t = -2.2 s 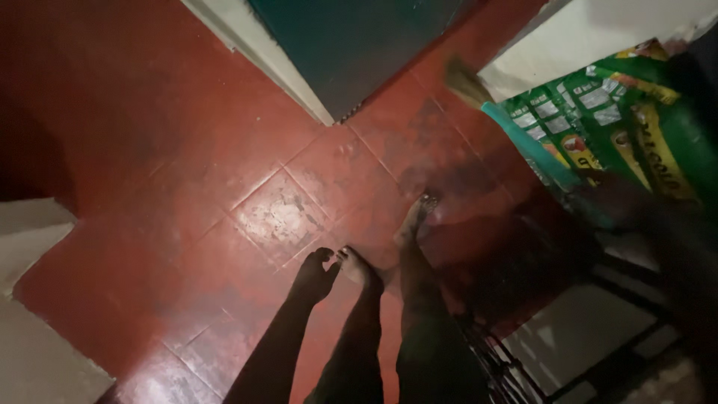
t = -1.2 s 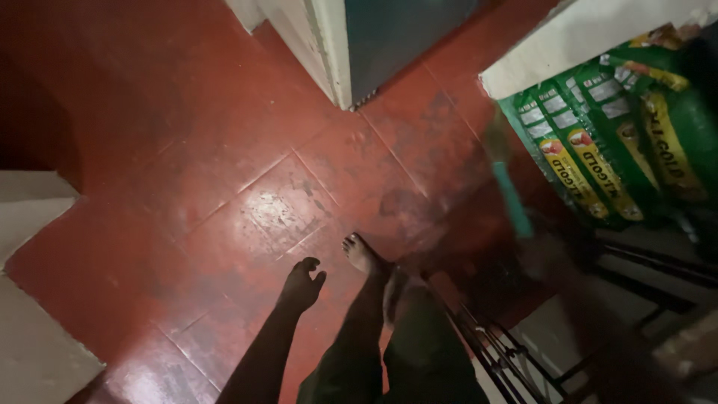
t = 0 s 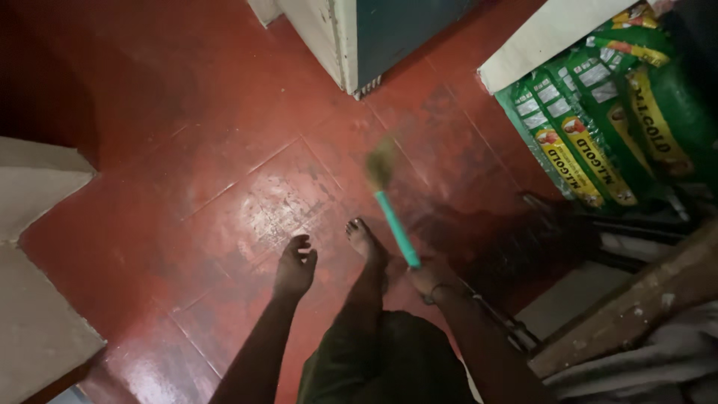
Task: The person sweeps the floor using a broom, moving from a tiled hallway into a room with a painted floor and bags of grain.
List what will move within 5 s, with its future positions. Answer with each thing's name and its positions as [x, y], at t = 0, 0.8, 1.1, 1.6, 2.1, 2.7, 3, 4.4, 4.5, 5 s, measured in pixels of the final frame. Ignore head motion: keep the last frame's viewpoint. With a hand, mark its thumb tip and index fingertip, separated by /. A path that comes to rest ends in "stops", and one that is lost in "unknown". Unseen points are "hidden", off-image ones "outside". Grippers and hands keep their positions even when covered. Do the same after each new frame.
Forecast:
grass broom with turquoise handle: [388, 211] [436, 238] [343, 225] [443, 265] [353, 215] [344, 239] [371, 221] [407, 177] [413, 173] [522, 190]
left hand: [315, 250]/[308, 236] [274, 267]/[267, 253] [250, 266]/[243, 252] [234, 252]/[229, 238] [259, 249]/[257, 232] [236, 247]/[233, 230] [243, 239]/[241, 223] [324, 199]/[325, 185] [331, 195]/[331, 181] [344, 191]/[343, 178]
right hand: [410, 264]/[414, 272] [419, 274]/[421, 282] [373, 292]/[378, 298] [411, 299]/[413, 303] [369, 312]/[377, 312] [352, 298]/[349, 304] [372, 313]/[368, 323] [419, 244]/[419, 250] [429, 253]/[428, 258] [492, 200]/[488, 207]

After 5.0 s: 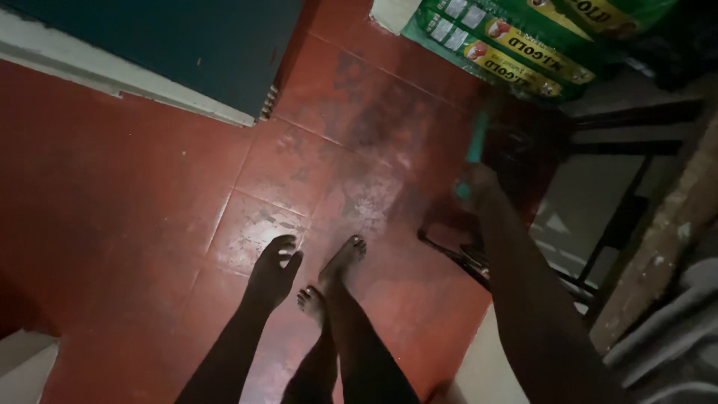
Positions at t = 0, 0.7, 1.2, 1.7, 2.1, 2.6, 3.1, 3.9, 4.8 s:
grass broom with turquoise handle: [477, 140] [394, 136] [298, 237] [301, 209] [235, 302] [250, 218] [230, 232] [252, 279] [351, 259]
left hand: [299, 254]/[291, 237] [305, 268]/[296, 251] [266, 314]/[254, 302] [254, 403]/[246, 394] outside/[260, 396] outside outside outside outside
right hand: [452, 166]/[452, 172] [449, 212]/[447, 215] [366, 277]/[373, 273] [344, 258]/[354, 262] [318, 312]/[330, 300] [310, 244]/[320, 240] [329, 238]/[339, 230] [343, 281]/[354, 274] [399, 290]/[407, 294]

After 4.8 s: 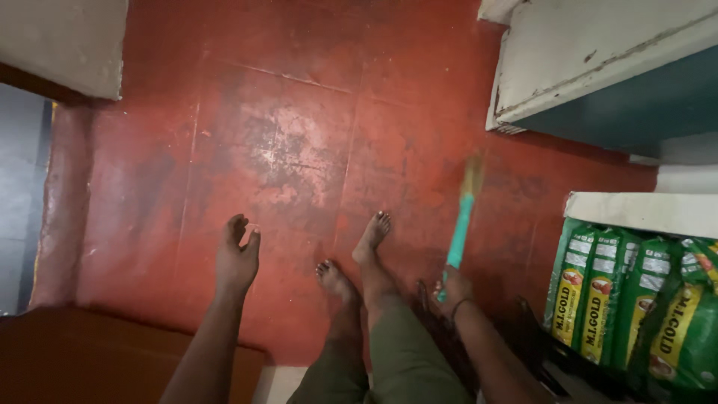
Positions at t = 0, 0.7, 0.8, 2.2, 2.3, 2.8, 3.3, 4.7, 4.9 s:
grass broom with turquoise handle: [463, 217] [450, 190] [480, 213] [459, 114] [433, 92] [493, 96] [438, 67] [492, 214] [498, 129]
left hand: [258, 230]/[243, 216] [262, 237]/[247, 221] [261, 236]/[246, 220] [308, 161]/[291, 154] [313, 164]/[296, 161] [389, 192]/[370, 192] [415, 231]/[396, 237] [463, 253]/[444, 259] [461, 252]/[444, 257]
right hand: [446, 265]/[442, 272] [447, 249]/[445, 257] [468, 258]/[464, 266] [457, 141]/[458, 147] [450, 130]/[453, 139] [494, 116]/[493, 122] [509, 107]/[515, 113] [569, 168]/[569, 156] [571, 118]/[583, 111]

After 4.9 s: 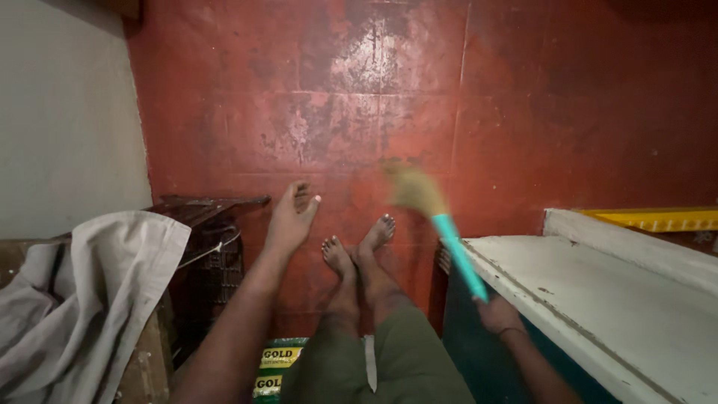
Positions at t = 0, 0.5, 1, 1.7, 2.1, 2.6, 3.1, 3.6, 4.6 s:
grass broom with turquoise handle: [450, 233] [401, 231] [469, 196] [537, 200] [314, 215] [449, 144] [288, 200] [369, 114] [249, 127]
left hand: [317, 199]/[306, 184] [312, 206]/[300, 190] [305, 210]/[293, 195] [303, 215]/[290, 199] [294, 218]/[290, 198] [277, 214]/[264, 197] [274, 183]/[261, 169] [266, 164]/[255, 151] [237, 104]/[226, 92]
right hand: [474, 296]/[482, 307] [450, 295]/[459, 303] [482, 281]/[489, 289] [528, 259]/[524, 275] [376, 267]/[385, 262] [445, 214]/[450, 226] [342, 233]/[359, 227] [395, 193]/[401, 210] [312, 184]/[327, 184]

